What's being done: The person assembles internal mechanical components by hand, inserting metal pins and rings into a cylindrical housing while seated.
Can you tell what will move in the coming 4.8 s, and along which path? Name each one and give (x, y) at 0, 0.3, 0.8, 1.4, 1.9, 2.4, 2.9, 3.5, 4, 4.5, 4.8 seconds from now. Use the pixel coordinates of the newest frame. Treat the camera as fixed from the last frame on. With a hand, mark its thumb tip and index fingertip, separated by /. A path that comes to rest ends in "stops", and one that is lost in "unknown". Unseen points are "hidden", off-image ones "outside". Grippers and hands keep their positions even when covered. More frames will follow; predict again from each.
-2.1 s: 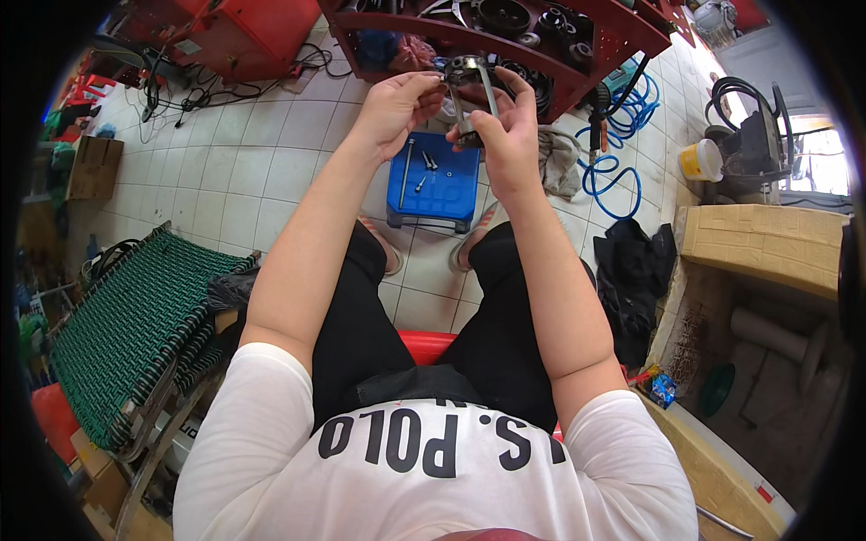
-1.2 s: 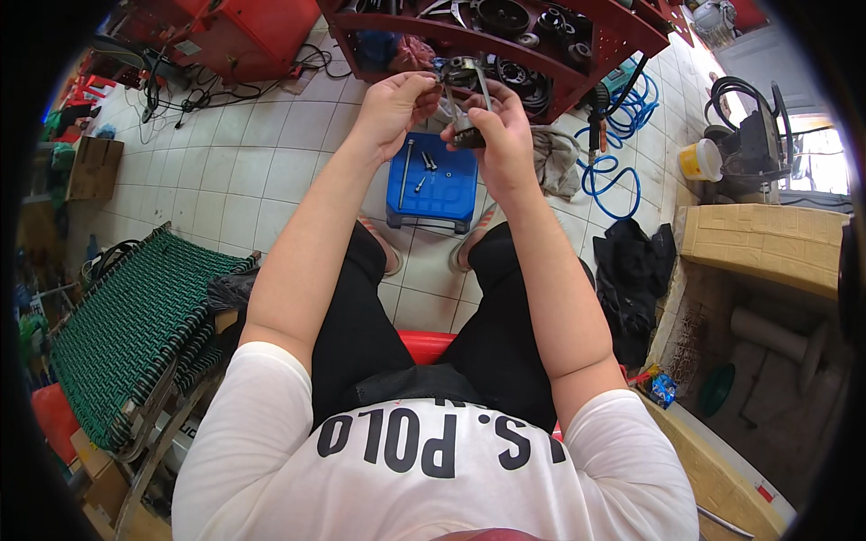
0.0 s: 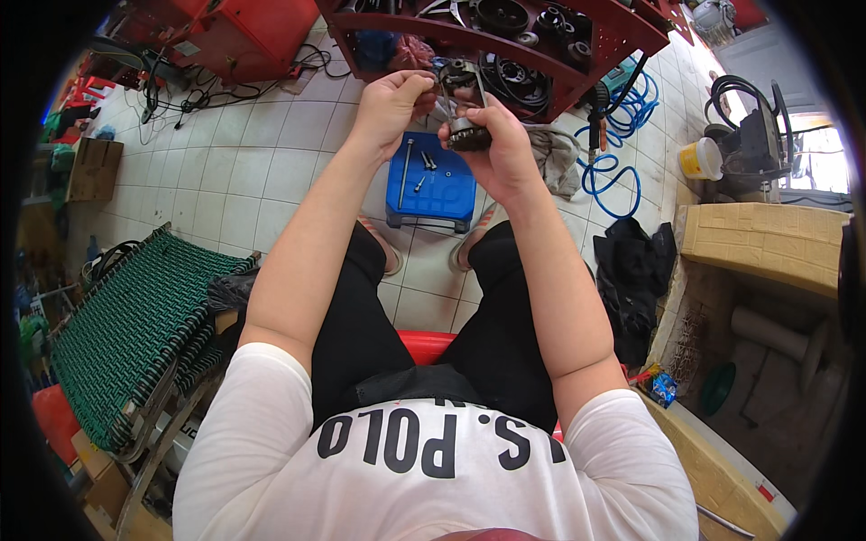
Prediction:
right hand: (471, 110)/(459, 93) (469, 109)/(461, 94) (477, 106)/(485, 84) (464, 112)/(483, 76) (457, 116)/(482, 73) (453, 124)/(482, 74) stops

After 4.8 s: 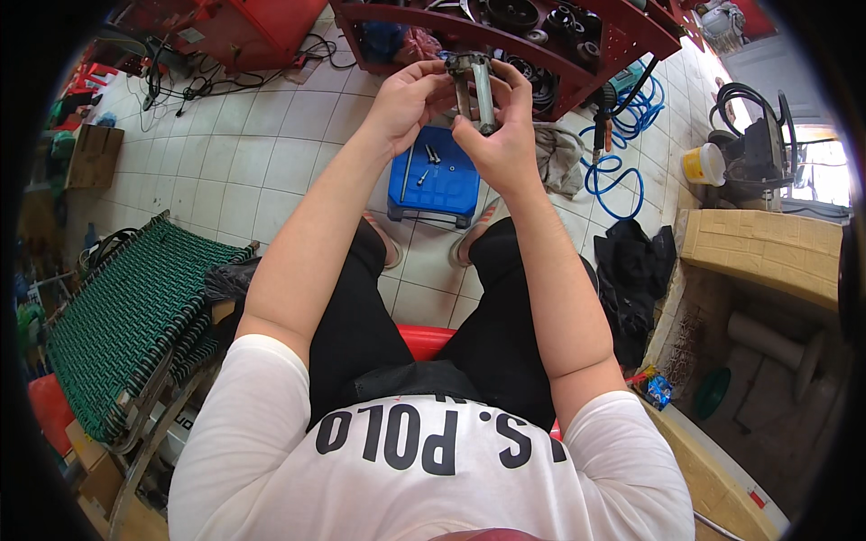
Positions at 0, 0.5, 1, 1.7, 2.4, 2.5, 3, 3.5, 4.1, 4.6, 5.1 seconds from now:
left hand: (445, 74)/(450, 66) (440, 75)/(445, 66) (439, 67)/(450, 65) (440, 67)/(451, 62) (441, 64)/(452, 64) (441, 64)/(452, 64) (439, 62)/(453, 68) (440, 62)/(454, 70) (434, 61)/(456, 72) stops

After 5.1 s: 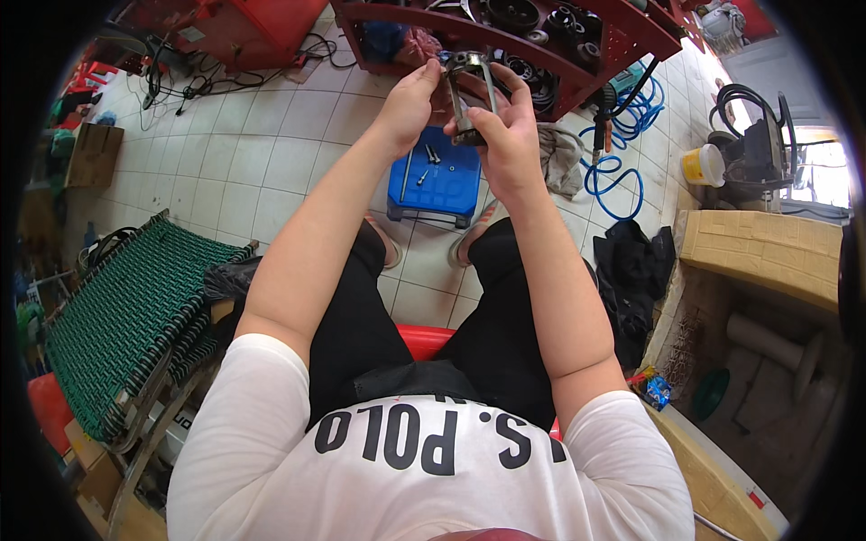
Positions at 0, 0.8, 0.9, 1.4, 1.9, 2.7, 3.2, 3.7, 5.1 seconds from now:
left hand: (432, 57)/(462, 74) (437, 59)/(452, 78) (436, 58)/(451, 78) (437, 61)/(442, 71) stops

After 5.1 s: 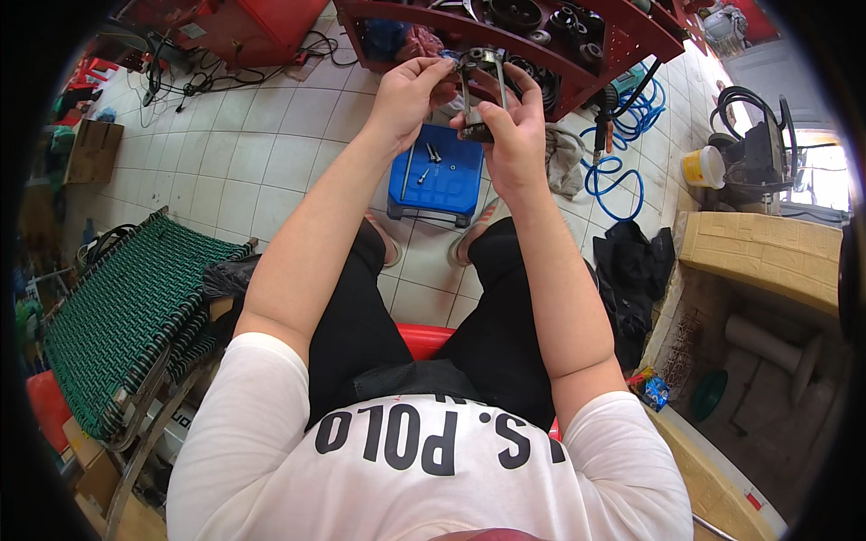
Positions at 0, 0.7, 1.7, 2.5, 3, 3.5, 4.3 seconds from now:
left hand: (447, 63)/(449, 64) (443, 64)/(449, 62) (444, 64)/(454, 64) (452, 79)/(451, 63) (454, 78)/(448, 68) (453, 73)/(452, 64) (448, 67)/(453, 59)

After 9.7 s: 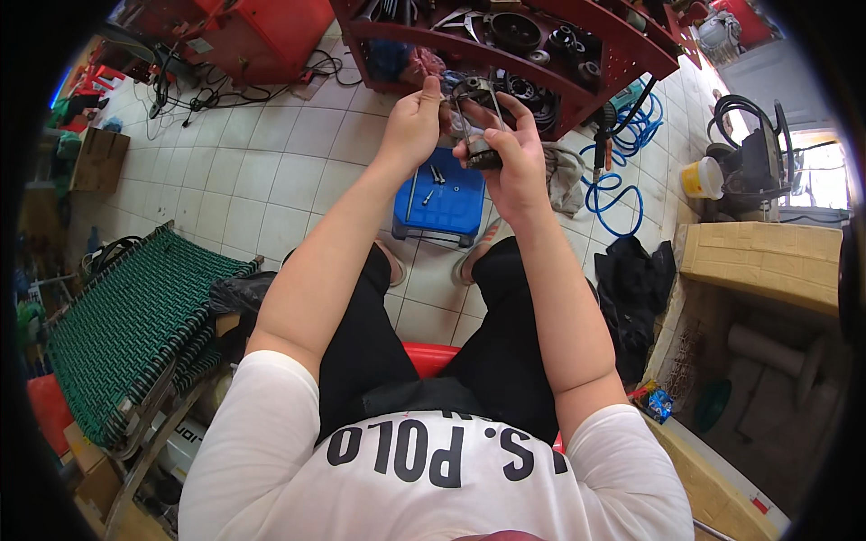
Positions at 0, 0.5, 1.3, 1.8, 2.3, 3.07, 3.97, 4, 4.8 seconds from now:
small metal bolt: (445, 99) (447, 97) (449, 97) (462, 91) (461, 93) (454, 95) (450, 98) (451, 98) (459, 93)
left hand: (436, 81)/(451, 104) (442, 84)/(452, 108) (438, 78)/(453, 107) (455, 85)/(459, 93) (458, 91)/(467, 100) (450, 90)/(462, 106) (444, 81)/(457, 105) (443, 81)/(456, 104) (453, 92)/(458, 95)
right hand: (488, 131)/(498, 100) (492, 130)/(501, 99) (505, 126)/(503, 98) (507, 125)/(511, 98) (499, 127)/(508, 98) (483, 135)/(500, 97) (489, 131)/(503, 98) (489, 131)/(503, 97) (497, 128)/(510, 97)

